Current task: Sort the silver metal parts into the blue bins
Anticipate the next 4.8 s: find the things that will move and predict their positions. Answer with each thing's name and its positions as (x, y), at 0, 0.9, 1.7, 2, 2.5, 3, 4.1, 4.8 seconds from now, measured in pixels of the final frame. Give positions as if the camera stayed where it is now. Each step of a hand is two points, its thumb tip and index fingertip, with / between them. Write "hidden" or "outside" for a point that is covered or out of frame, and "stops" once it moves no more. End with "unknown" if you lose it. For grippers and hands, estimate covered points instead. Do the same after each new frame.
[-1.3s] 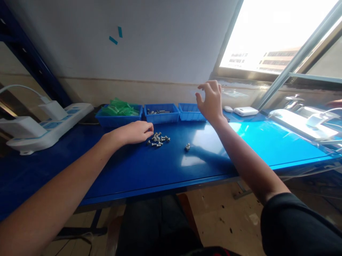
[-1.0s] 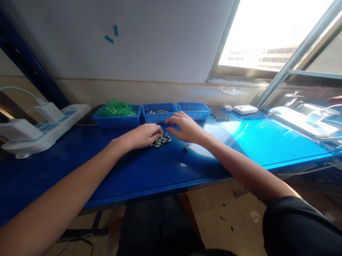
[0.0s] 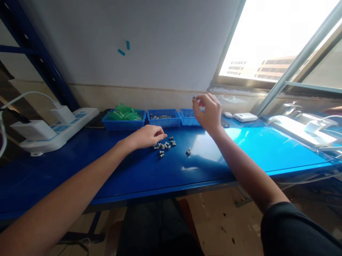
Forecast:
left hand: (166, 136)/(163, 138) (166, 140)/(167, 143) (165, 141)/(163, 144) (162, 139)/(160, 141) (163, 143)/(158, 143) (157, 137)/(156, 140) (170, 126)/(166, 130) (162, 139)/(158, 139)
right hand: (194, 103)/(192, 104) (184, 120)/(183, 115) (186, 115)/(187, 111) (174, 146)/(171, 147) (169, 144)/(168, 137) (162, 145)/(161, 145) (169, 129)/(167, 127) (171, 131)/(171, 124)

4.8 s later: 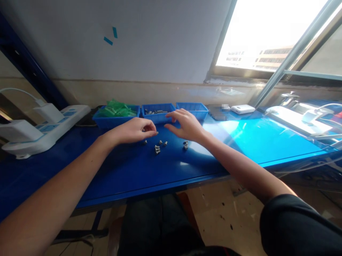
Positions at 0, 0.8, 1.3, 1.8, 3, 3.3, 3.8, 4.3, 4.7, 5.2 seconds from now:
silver screw: (145, 142) (145, 142) (148, 141) (159, 128) hidden hidden hidden hidden hidden hidden
silver screw: (166, 143) (166, 143) (166, 143) (166, 143) (165, 141) (160, 126) hidden hidden hidden hidden
left hand: (158, 135)/(154, 135) (159, 131)/(157, 126) (150, 145)/(147, 141) (163, 131)/(156, 132) (168, 144)/(165, 143) (163, 128)/(158, 120) (155, 146)/(153, 146) (150, 141)/(149, 143) (160, 148)/(156, 148) (152, 141)/(151, 142)
right hand: (167, 127)/(167, 119) (167, 123)/(166, 117) (189, 102)/(191, 98) (160, 131)/(158, 129) (188, 108)/(189, 106) (161, 131)/(157, 130) (189, 110)/(190, 107) (160, 144)/(161, 144) (185, 110)/(186, 105) (156, 142)/(156, 140)

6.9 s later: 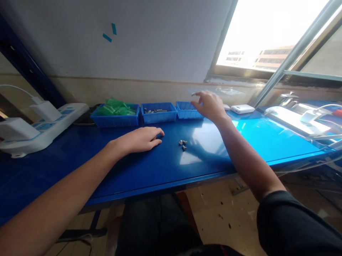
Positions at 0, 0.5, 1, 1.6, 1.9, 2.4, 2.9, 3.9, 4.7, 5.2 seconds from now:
silver screw: (184, 149) (184, 149) (184, 149) (184, 149) (184, 149) (194, 113) hidden hidden hidden hidden
left hand: (163, 141)/(163, 138) (164, 143)/(166, 139) (164, 143)/(166, 139) (164, 143)/(166, 139) (163, 142)/(165, 138) (162, 141)/(164, 137) (160, 140)/(161, 136) (168, 126)/(168, 116) (174, 128)/(163, 122) (158, 126)/(159, 125)
right hand: (193, 99)/(194, 96) (179, 141)/(177, 146) (191, 135)/(186, 124) (203, 95)/(197, 95) (194, 120)/(191, 114) (195, 117)/(188, 117) (178, 109)/(183, 115) (197, 115)/(195, 118) (200, 115)/(196, 115) (199, 112)/(193, 110)

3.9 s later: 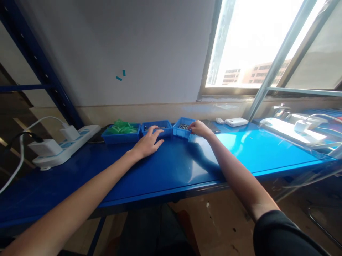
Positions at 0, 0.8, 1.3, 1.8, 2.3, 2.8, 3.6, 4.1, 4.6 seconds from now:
blue plastic bin: (186, 129) (186, 125) (181, 125) (177, 122) (176, 120) (174, 117) (175, 115) (176, 113) (178, 111)
blue plastic bin: (158, 129) (160, 128) (159, 127) (158, 125) (158, 120) (159, 120) (161, 118) (162, 117) (154, 108)
left hand: (163, 141)/(163, 132) (168, 142)/(159, 137) (155, 141)/(156, 140) (158, 140)/(154, 137) (153, 136)/(159, 134) (153, 138)/(167, 134) (166, 140)/(163, 127) (160, 143)/(165, 130) (152, 138)/(153, 125)
right hand: (189, 130)/(188, 132) (193, 129)/(191, 129) (192, 127)/(187, 125) (183, 125)/(187, 121) (183, 123)/(183, 119) (177, 125)/(177, 121) (174, 127)/(174, 123) (175, 127)/(176, 123) (185, 130)/(182, 125)

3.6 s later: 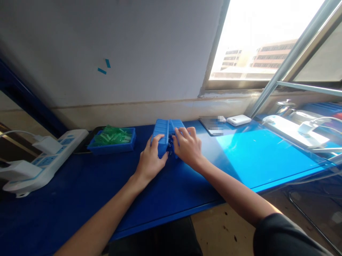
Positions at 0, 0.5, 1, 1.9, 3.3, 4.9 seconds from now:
blue plastic bin: (177, 132) (179, 130) (181, 128) (189, 124) (187, 127) (187, 127)
blue plastic bin: (160, 136) (161, 137) (150, 136) (159, 123) (156, 129) (156, 129)
blue plastic bin: (112, 143) (112, 143) (112, 143) (112, 143) (112, 142) (140, 140)
bunch of green plastic bags: (112, 136) (112, 136) (112, 136) (112, 136) (115, 135) (147, 156)
left hand: (165, 152)/(162, 136) (159, 155)/(164, 140) (150, 152)/(150, 137) (152, 116)/(145, 111) (121, 135)/(115, 115) (146, 148)/(155, 128)
right hand: (174, 137)/(175, 130) (176, 137)/(177, 130) (187, 139)/(183, 132) (198, 114)/(198, 114) (187, 120)/(190, 128) (161, 149)/(159, 139)

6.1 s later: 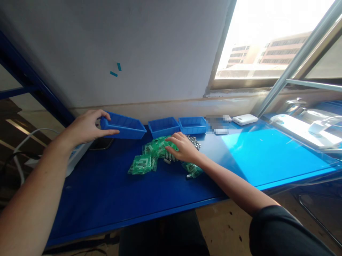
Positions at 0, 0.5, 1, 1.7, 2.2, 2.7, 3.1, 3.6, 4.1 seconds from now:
blue plastic bin: hidden (130, 131) (132, 130) (125, 141) stops
right hand: (167, 148)/(166, 142) (184, 128)/(184, 126) (176, 127)/(177, 123) (176, 134)/(176, 126) (175, 133)/(173, 126) (173, 132)/(173, 127) (173, 133)/(173, 128) (170, 133)/(170, 130) (166, 139)/(166, 137)

